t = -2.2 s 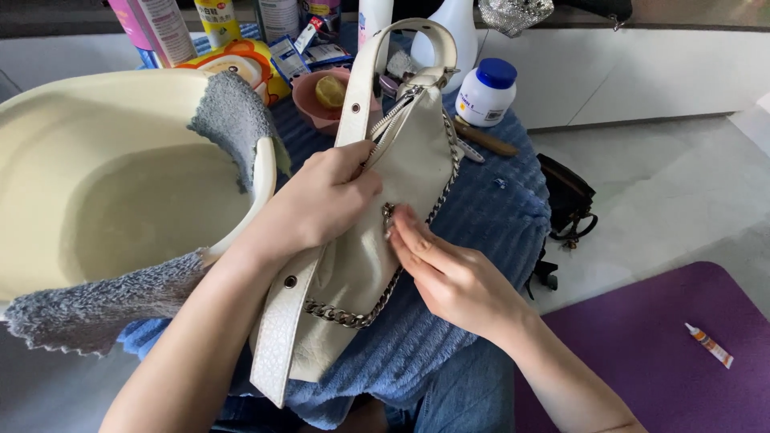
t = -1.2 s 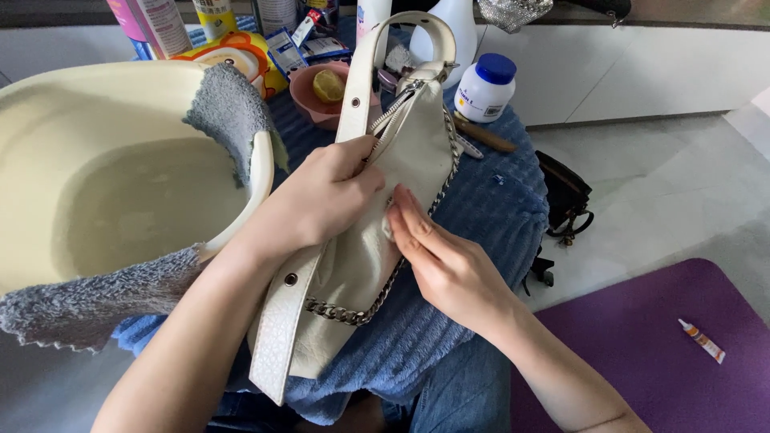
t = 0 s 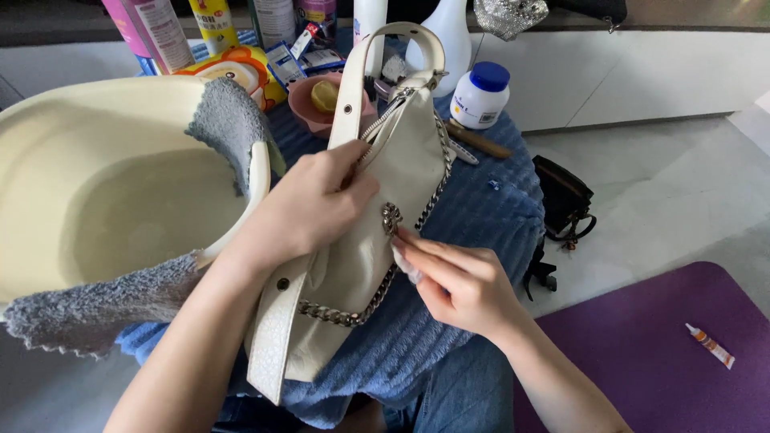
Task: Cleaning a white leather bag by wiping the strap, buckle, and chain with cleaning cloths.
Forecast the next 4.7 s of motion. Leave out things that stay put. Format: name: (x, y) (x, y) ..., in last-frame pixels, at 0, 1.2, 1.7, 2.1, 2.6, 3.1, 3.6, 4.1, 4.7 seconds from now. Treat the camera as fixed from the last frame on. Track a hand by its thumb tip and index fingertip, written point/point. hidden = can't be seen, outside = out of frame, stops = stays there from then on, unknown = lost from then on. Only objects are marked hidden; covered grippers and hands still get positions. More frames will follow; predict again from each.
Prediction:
white leather bag with strap and chain: (367, 229) (346, 268) (340, 284) (317, 296) (325, 281) (305, 296) (308, 268) (310, 265) (329, 254)
white cleaning wipe: (407, 263) (429, 265) (362, 347) (334, 355) (331, 394) (326, 318) (264, 329) (226, 346) (252, 330)
left hand: (365, 181)/(370, 175) (280, 301)/(255, 250) (262, 321)/(263, 266) (225, 346)/(263, 346) (274, 341)/(277, 314) (272, 348)/(266, 302) (279, 352)/(246, 292) (260, 358)/(248, 375) (274, 358)/(225, 337)
right hand: (419, 260)/(391, 252) (445, 248)/(441, 241) (384, 331)/(383, 325) (321, 359)/(324, 326) (306, 390)/(309, 364) (328, 341)/(385, 316) (307, 347)/(267, 334) (259, 335)/(268, 342) (267, 326)/(267, 318)

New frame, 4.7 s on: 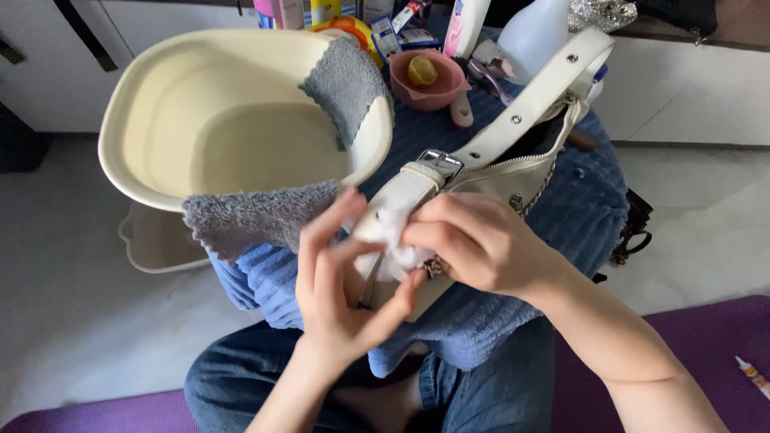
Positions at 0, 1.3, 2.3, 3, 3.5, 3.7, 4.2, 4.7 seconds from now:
white leather bag with strap and chain: (481, 183) (487, 154) (487, 162) (485, 167) (486, 154) (485, 157) (476, 156) (476, 164)
white cleaning wipe: (397, 244) (419, 219) (424, 225) (425, 221) (422, 216) (428, 221) (502, 181) (468, 222)
left hand: (414, 271)/(375, 245) (386, 228)/(391, 197) (389, 223)/(394, 203) (383, 225)/(391, 199) (376, 214)/(399, 188) (381, 214)/(405, 198) (394, 207)/(410, 199) (396, 211)/(407, 200)
right hand: (414, 241)/(409, 237) (427, 206)/(422, 199) (436, 213)/(436, 208) (442, 217)/(446, 201) (444, 185)/(453, 191) (453, 201)/(458, 207) (541, 173)/(514, 144) (482, 209)/(478, 204)

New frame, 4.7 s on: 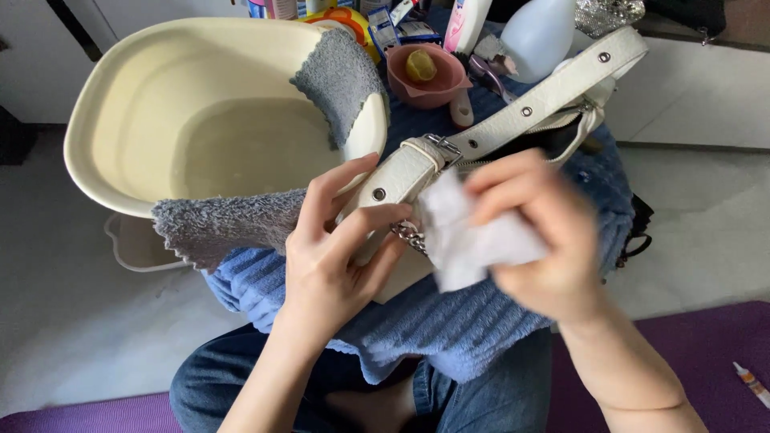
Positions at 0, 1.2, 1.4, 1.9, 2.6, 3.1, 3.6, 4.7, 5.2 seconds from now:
white leather bag with strap and chain: (479, 174) (484, 204) (481, 203) (485, 206) (478, 207) (475, 207) (494, 194) (498, 190) (497, 183)
white cleaning wipe: (469, 237) (438, 286) (448, 291) (460, 273) (455, 294) (462, 297) (474, 280) (481, 280) (490, 272)
left hand: (392, 223)/(403, 213) (397, 234)/(416, 233) (393, 231)/(414, 234) (407, 237)/(427, 244) (396, 235)/(417, 244) (393, 232)/(411, 237) (427, 341)/(433, 309) (434, 213)/(483, 192) (424, 208)/(480, 195)
right hand: (485, 223)/(481, 218) (432, 258)/(432, 275) (436, 257)/(436, 285) (448, 252)/(460, 293) (441, 280)/(445, 313) (450, 273)/(456, 304) (465, 262)/(457, 245) (470, 259)/(474, 273) (473, 261)/(511, 281)

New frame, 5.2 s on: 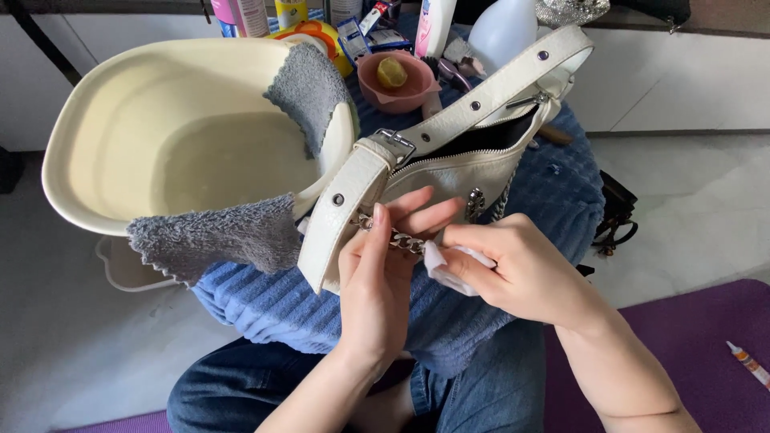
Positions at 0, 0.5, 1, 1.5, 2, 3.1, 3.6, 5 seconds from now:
white leather bag with strap and chain: (448, 183) (449, 182) (459, 191) (448, 195) (449, 196) (446, 199) stops
white cleaning wipe: (450, 267) (477, 268) (485, 265) (488, 266) (494, 256) (498, 254) (508, 262) (516, 259)
left hand: (378, 211)/(433, 195) (365, 209)/(422, 188) (454, 248)/(465, 235) (426, 226)/(438, 236) (413, 236)/(432, 222) (436, 233)/(429, 231) (434, 238)/(425, 240) (463, 238)/(467, 234)
right hand: (434, 258)/(471, 274) (459, 261)/(460, 271) (471, 249)/(490, 276) (470, 255)/(464, 260) (483, 241)/(503, 268) (484, 248)/(485, 266) (497, 246)/(504, 268) (511, 225)/(516, 262)

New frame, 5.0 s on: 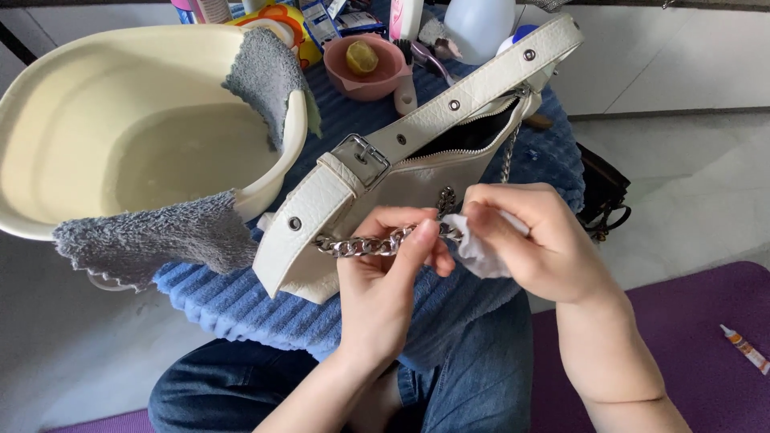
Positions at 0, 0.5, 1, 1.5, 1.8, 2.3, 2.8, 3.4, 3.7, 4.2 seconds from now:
white leather bag with strap and chain: (411, 188) (413, 186) (412, 187) (410, 183) (409, 180) (414, 185) (413, 180) (413, 192) (412, 196) (409, 211)
white cleaning wipe: (480, 245) (494, 239) (496, 231) (484, 236) (484, 234) (512, 173) (443, 234) (451, 266) (442, 298) (359, 307)
left hand: (427, 225)/(433, 221) (457, 248)/(444, 204) (464, 252)/(469, 253) (445, 234)/(455, 201) (418, 213)/(445, 206) (397, 216)/(430, 225) (403, 224)/(436, 233) (414, 236)/(430, 237) (390, 262)/(411, 267) (283, 217)/(325, 265)
right hand: (471, 210)/(483, 248) (479, 219)/(478, 235) (489, 207)/(482, 212) (471, 216)/(467, 208) (472, 214)/(470, 222) (523, 133)/(537, 122) (466, 253)/(438, 222) (446, 264)/(464, 249) (440, 294)/(460, 280) (376, 296)/(384, 287)

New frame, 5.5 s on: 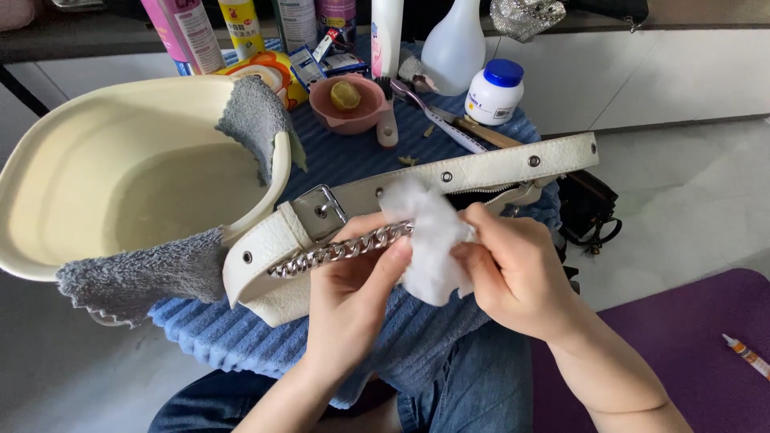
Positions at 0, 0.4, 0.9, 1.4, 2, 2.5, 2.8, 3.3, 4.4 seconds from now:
white cleaning wipe: (431, 241) (449, 244) (454, 241) (454, 237) (446, 242) (449, 222) (448, 230) (452, 234) (439, 226)
left hand: (403, 249)/(404, 227) (421, 237)/(421, 203) (437, 226)/(422, 259) (414, 208)/(396, 240) (400, 197)/(404, 245) (376, 181)/(389, 227) (370, 184)/(384, 227) (423, 201)/(412, 212) (414, 198)/(405, 215)
right hand: (458, 239)/(465, 254) (439, 239)/(464, 244) (461, 211)/(452, 223) (472, 220)/(452, 209) (456, 220)/(458, 249) (462, 205)/(463, 239) (461, 197)/(474, 247) (471, 208)/(475, 247) (434, 257)/(447, 227)

